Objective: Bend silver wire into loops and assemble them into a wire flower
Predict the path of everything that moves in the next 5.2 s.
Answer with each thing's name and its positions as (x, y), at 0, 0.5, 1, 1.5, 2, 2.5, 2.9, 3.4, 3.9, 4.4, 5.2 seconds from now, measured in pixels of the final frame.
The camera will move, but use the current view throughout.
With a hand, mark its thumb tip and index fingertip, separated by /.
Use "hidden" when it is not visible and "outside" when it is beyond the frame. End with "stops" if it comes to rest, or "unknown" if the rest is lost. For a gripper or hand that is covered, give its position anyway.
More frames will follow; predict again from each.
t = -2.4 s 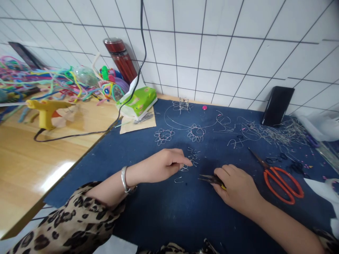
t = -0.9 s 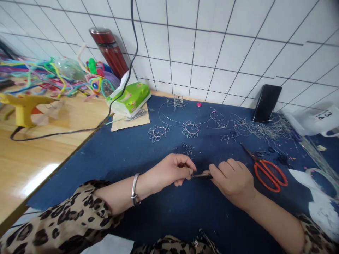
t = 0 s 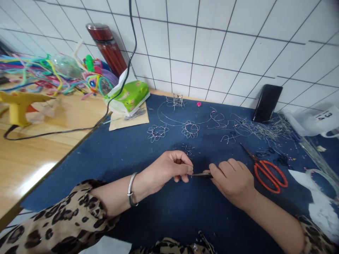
left hand: (193, 169)/(192, 169) (194, 169)/(192, 168) (194, 166)/(192, 166) (193, 175)/(198, 175) (193, 169)/(195, 170) (192, 169)/(196, 170) (194, 164)/(192, 163) (193, 163)/(192, 162) (192, 163)/(191, 161) (194, 163)/(192, 159) (190, 173)/(200, 171)
right hand: (211, 173)/(212, 167) (211, 173)/(211, 168) (211, 173)/(217, 177) (207, 181)/(213, 183) (206, 178)/(213, 179) (208, 177)/(214, 178) (211, 174)/(213, 169) (210, 172)/(211, 167) (211, 171)/(210, 166) (209, 174)/(214, 178) (203, 181)/(212, 182)

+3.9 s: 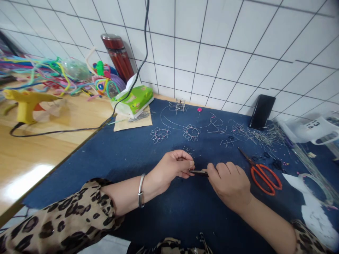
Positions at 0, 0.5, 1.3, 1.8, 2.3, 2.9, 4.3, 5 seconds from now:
yellow-handled pliers: (203, 173) (203, 173) (207, 178) (204, 179) (204, 179) (205, 179) (206, 175) (207, 181)
small silver wire piece: (191, 170) (192, 170) (197, 173) (188, 160) hidden hidden hidden hidden
small silver wire piece: hidden hidden hidden hidden hidden (190, 159) (192, 173) (196, 178)
left hand: (195, 163)/(192, 162) (196, 163)/(194, 160) (192, 172)/(201, 170) (185, 159)/(188, 161) (183, 163)/(187, 164) (188, 158)/(195, 158) (196, 166)/(194, 167) (195, 174)/(200, 169)
right hand: (211, 172)/(210, 167) (209, 175)/(214, 179) (204, 181)/(212, 183) (204, 181)/(210, 181) (204, 182)/(210, 181) (204, 181)/(211, 181) (212, 174)/(213, 170) (206, 184)/(213, 185)

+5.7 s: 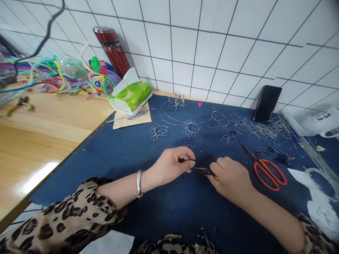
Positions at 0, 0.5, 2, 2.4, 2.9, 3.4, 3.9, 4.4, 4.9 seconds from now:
yellow-handled pliers: (207, 171) (206, 174) (204, 170) (206, 174) (207, 179) (205, 177) (204, 178) (204, 179) (207, 175)
small silver wire piece: (192, 169) (192, 172) (190, 169) (195, 169) (199, 175) (183, 160) hidden hidden hidden
small silver wire piece: hidden hidden hidden hidden hidden (175, 172) (177, 175) (182, 173) (186, 173)
left hand: (194, 163)/(195, 162) (194, 162)/(193, 160) (195, 162)/(194, 161) (195, 164)/(197, 164) (194, 174)/(203, 176) (180, 160)/(181, 164) (176, 176)/(172, 173) (175, 172)/(175, 176) (182, 172)/(182, 173)
right hand: (210, 172)/(216, 175) (212, 171)/(216, 170) (212, 169)/(215, 171) (209, 175)/(214, 177) (204, 183)/(213, 186) (204, 181)/(211, 181) (204, 182)/(210, 180) (204, 183)/(211, 182) (205, 178)/(211, 178)

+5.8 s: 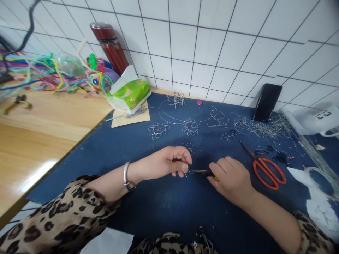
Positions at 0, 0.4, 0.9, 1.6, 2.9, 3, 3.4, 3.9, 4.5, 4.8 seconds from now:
small silver wire piece: (187, 173) (186, 177) (193, 171) (195, 171) (193, 168) (192, 167) (193, 170) stops
left hand: (189, 166)/(190, 165) (189, 172)/(193, 169) (194, 165)/(194, 161) (196, 165)/(194, 169) (190, 167)/(194, 168) (191, 165)/(193, 167) stops

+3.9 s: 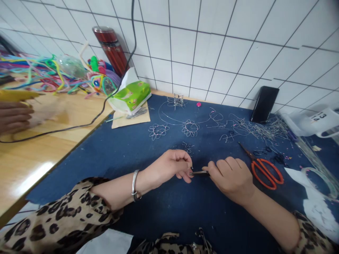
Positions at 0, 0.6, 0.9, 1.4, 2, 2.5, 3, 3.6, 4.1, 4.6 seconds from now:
yellow-handled pliers: (204, 173) (202, 173) (202, 173) (206, 178) (206, 179) (203, 174) (205, 176) (206, 174) (205, 172) (204, 168)
small silver wire piece: (191, 171) (190, 173) (191, 172) (198, 175) (199, 178) (188, 146) hidden hidden hidden hidden
left hand: (191, 166)/(192, 169) (193, 167)/(193, 170) (193, 165)/(193, 169) (192, 177)/(197, 177) (190, 180)/(197, 179) (185, 146)/(188, 145) (185, 151)/(187, 153) (185, 156)/(188, 157) (185, 156)/(190, 158) (181, 148)/(187, 149)
right hand: (209, 170)/(212, 165) (208, 171)/(211, 168) (209, 170)/(212, 169) (209, 178)/(212, 180) (210, 181)/(211, 181) (205, 178)/(209, 176) (206, 177)/(210, 177) (204, 175)/(211, 176) (204, 174)/(210, 173) (203, 170)/(210, 170)

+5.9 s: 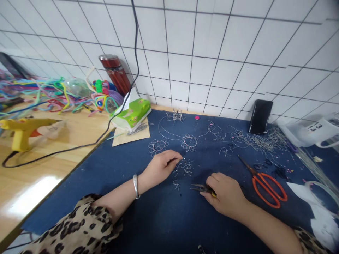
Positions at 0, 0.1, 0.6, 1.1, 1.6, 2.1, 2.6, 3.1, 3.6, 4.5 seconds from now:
yellow-handled pliers: (205, 188) (205, 189) (205, 189) (204, 189) (204, 189) (217, 180) (217, 186) (226, 182) (231, 179) (228, 179)
silver wire flower: (190, 143) (190, 143) (190, 143) (192, 143) (192, 145) (194, 150) (197, 193) (201, 186) (205, 183) (203, 180)
left hand: (177, 160)/(183, 160) (177, 158)/(182, 158) (183, 161)/(186, 162) (189, 139)/(184, 140) (188, 141)/(185, 141) (186, 144)/(187, 145) (187, 183)/(187, 186) (194, 179)/(192, 181) (197, 181)/(195, 178) (199, 184)/(194, 181)
right hand: (205, 192)/(211, 190) (205, 192)/(211, 190) (205, 193)/(210, 189) (205, 193)/(211, 190) (205, 193)/(210, 189) (213, 183)/(216, 185) (209, 193)/(207, 191) (214, 186)/(218, 189) (219, 179)/(222, 184) (218, 181)/(219, 187)

